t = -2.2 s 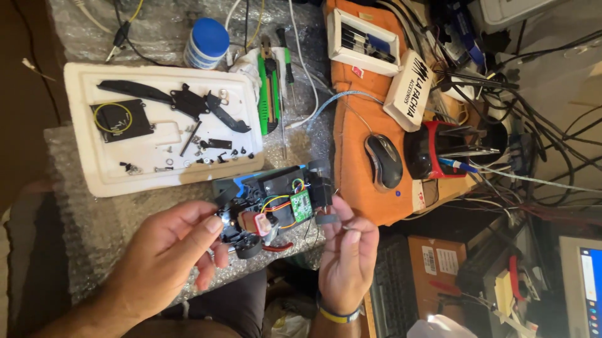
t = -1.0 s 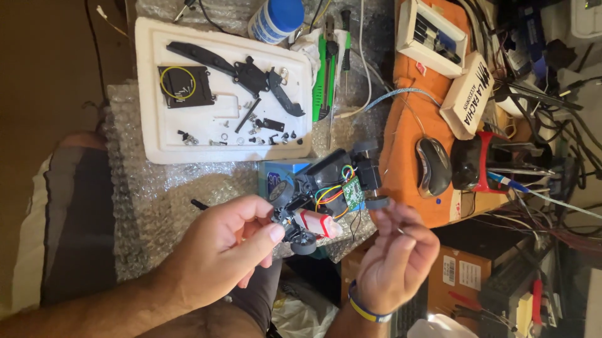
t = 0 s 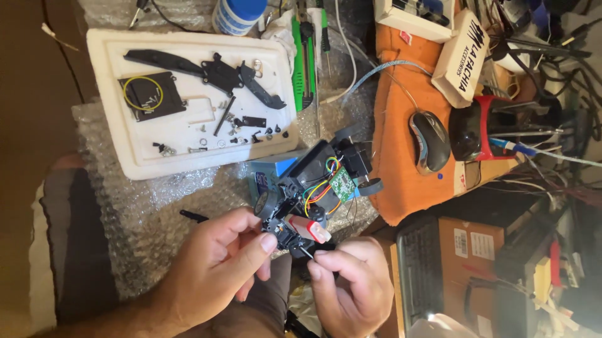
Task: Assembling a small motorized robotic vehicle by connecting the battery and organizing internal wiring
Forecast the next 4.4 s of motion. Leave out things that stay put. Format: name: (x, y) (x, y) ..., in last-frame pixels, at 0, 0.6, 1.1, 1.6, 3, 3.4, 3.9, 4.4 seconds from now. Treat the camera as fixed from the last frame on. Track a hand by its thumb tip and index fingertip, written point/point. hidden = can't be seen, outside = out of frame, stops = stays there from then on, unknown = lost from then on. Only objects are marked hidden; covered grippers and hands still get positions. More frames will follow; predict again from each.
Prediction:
small metal pin: (307, 253) (316, 268) hidden hidden (313, 275) (285, 278) hidden hidden
left hand: (272, 242)/(269, 253) (270, 242)/(266, 251) (272, 237)/(268, 255) (271, 236)/(269, 251) (271, 237)/(263, 255) (263, 239)/(268, 244) (209, 261)/(212, 240) (249, 271)/(251, 249)
right hand: (314, 262)/(322, 255) (322, 278)/(329, 268) (273, 268)/(278, 264) (273, 262)/(276, 259) (321, 281)/(326, 274) (291, 284)/(297, 276) (270, 258)/(273, 250) (270, 253)/(271, 253)

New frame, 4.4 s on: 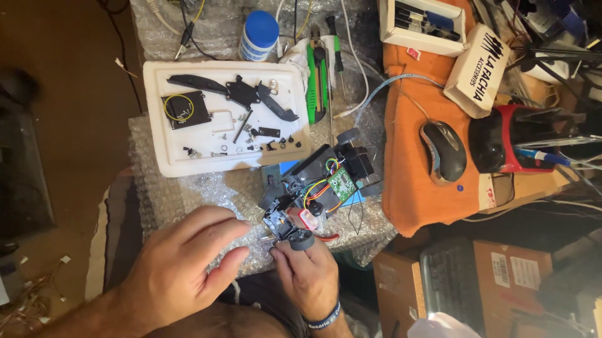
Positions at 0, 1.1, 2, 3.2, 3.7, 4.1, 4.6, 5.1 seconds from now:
red-handled needle-nose pliers: hidden hidden hidden hidden hidden (345, 276) (402, 269) (358, 283)
left hand: (243, 248)/(247, 229) (248, 248)/(249, 229) (271, 236)/(268, 249) (270, 228)/(258, 250) (272, 228)/(249, 247) (264, 226)/(243, 250) (265, 223)/(240, 244) (270, 229)/(246, 249)
right hand: (276, 248)/(277, 248) (276, 251)/(280, 247) (275, 250)/(276, 248) (309, 248)/(318, 227) (320, 249)/(315, 228) (348, 292)/(366, 272) (406, 272)/(428, 264) (351, 295)/(367, 286)

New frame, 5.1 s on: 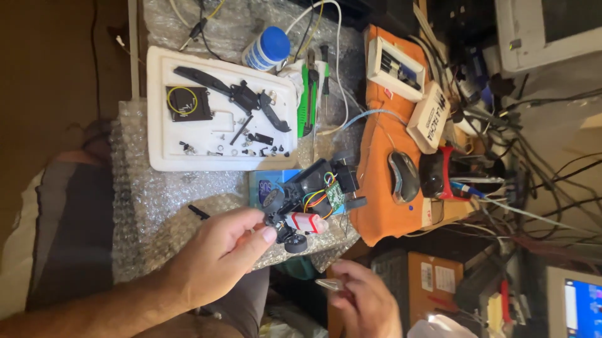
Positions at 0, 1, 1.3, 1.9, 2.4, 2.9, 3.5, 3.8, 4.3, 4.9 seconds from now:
small metal pin: hidden hidden hidden hidden hidden hidden (308, 246) (292, 235) (286, 223) (279, 215)
red-handled needle-nose pliers: (337, 285) (303, 262) (301, 260) (307, 246) hidden hidden hidden hidden hidden hidden
left hand: (272, 233)/(247, 251) (274, 236)/(266, 255) (273, 235)/(264, 256) (273, 235)/(261, 255) (273, 236)/(253, 255) (273, 236)/(253, 253) (275, 237)/(257, 248) (273, 236)/(261, 244) stops
right hand: (332, 296)/(342, 289) (306, 271)/(308, 269) (305, 271)/(307, 270) (307, 248)/(308, 239) (270, 260)/(264, 247) (288, 270)/(282, 265) (307, 257)/(337, 280) (294, 244)/(313, 271) (288, 233)/(298, 269) (283, 219)/(286, 258)

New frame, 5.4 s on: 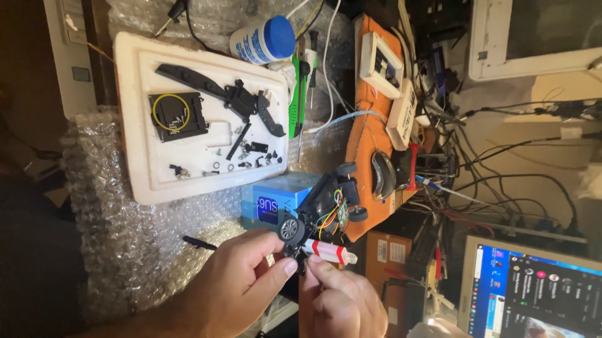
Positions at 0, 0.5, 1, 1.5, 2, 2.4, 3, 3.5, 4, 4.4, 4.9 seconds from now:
left hand: (289, 264)/(276, 271) (289, 265)/(265, 275) (289, 265)/(263, 275) (288, 264)/(264, 274) stops
right hand: (308, 262)/(322, 304) (308, 266)/(316, 299) (304, 260)/(314, 303) (302, 266)/(316, 312) (307, 268)/(319, 313) (303, 263)/(319, 304) (308, 266)/(317, 308) (310, 268)/(315, 306) (307, 269)/(321, 301) (306, 267)/(317, 300) (306, 268)/(325, 290)

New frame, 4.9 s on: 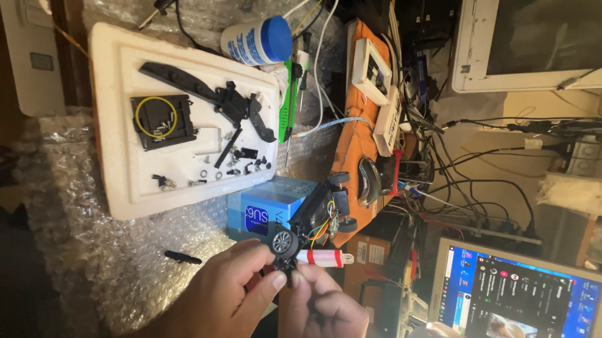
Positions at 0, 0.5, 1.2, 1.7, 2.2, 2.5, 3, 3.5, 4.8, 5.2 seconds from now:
left hand: (278, 275)/(255, 287) (277, 277)/(263, 287) (279, 276)/(271, 284) (281, 277)/(267, 289) (280, 277)/(265, 292) (280, 277)/(264, 292) (280, 273)/(258, 293) (280, 275)/(260, 294) stops
right hand: (296, 282)/(316, 305) (295, 281)/(297, 297) (296, 297)/(302, 290) (280, 294)/(298, 292) (275, 300)/(293, 292) (275, 289)/(296, 296) (263, 292)/(290, 293) (268, 296)/(295, 296) (263, 286)/(289, 290) (261, 294)/(288, 292)

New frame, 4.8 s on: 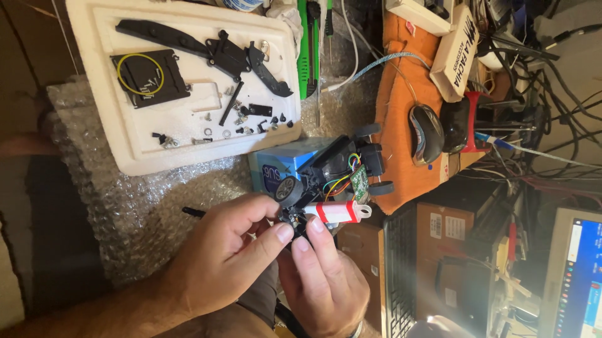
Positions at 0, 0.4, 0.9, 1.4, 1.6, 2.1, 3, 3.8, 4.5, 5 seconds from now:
thin black plastic link rod: (195, 212) (195, 212) (195, 212) (195, 212) (195, 212) (195, 212) (195, 212) (195, 212) (214, 219) (252, 220)
left hand: (288, 228)/(271, 245) (287, 227)/(272, 242) (288, 226)/(272, 239) (284, 226)/(272, 235) (285, 226)/(269, 237) (285, 225)/(272, 234) (280, 222)/(252, 244) (270, 229)/(269, 241) (190, 236)/(198, 216) (217, 234)/(222, 234)
right hand: (282, 242)/(301, 244) (279, 249)/(301, 246) (276, 258)/(308, 248) (272, 254)/(305, 251) (274, 254)/(305, 251) (275, 258)/(303, 251) (297, 246)/(307, 255) (285, 246)/(304, 255) (283, 257)/(306, 254) (283, 259)/(306, 255)

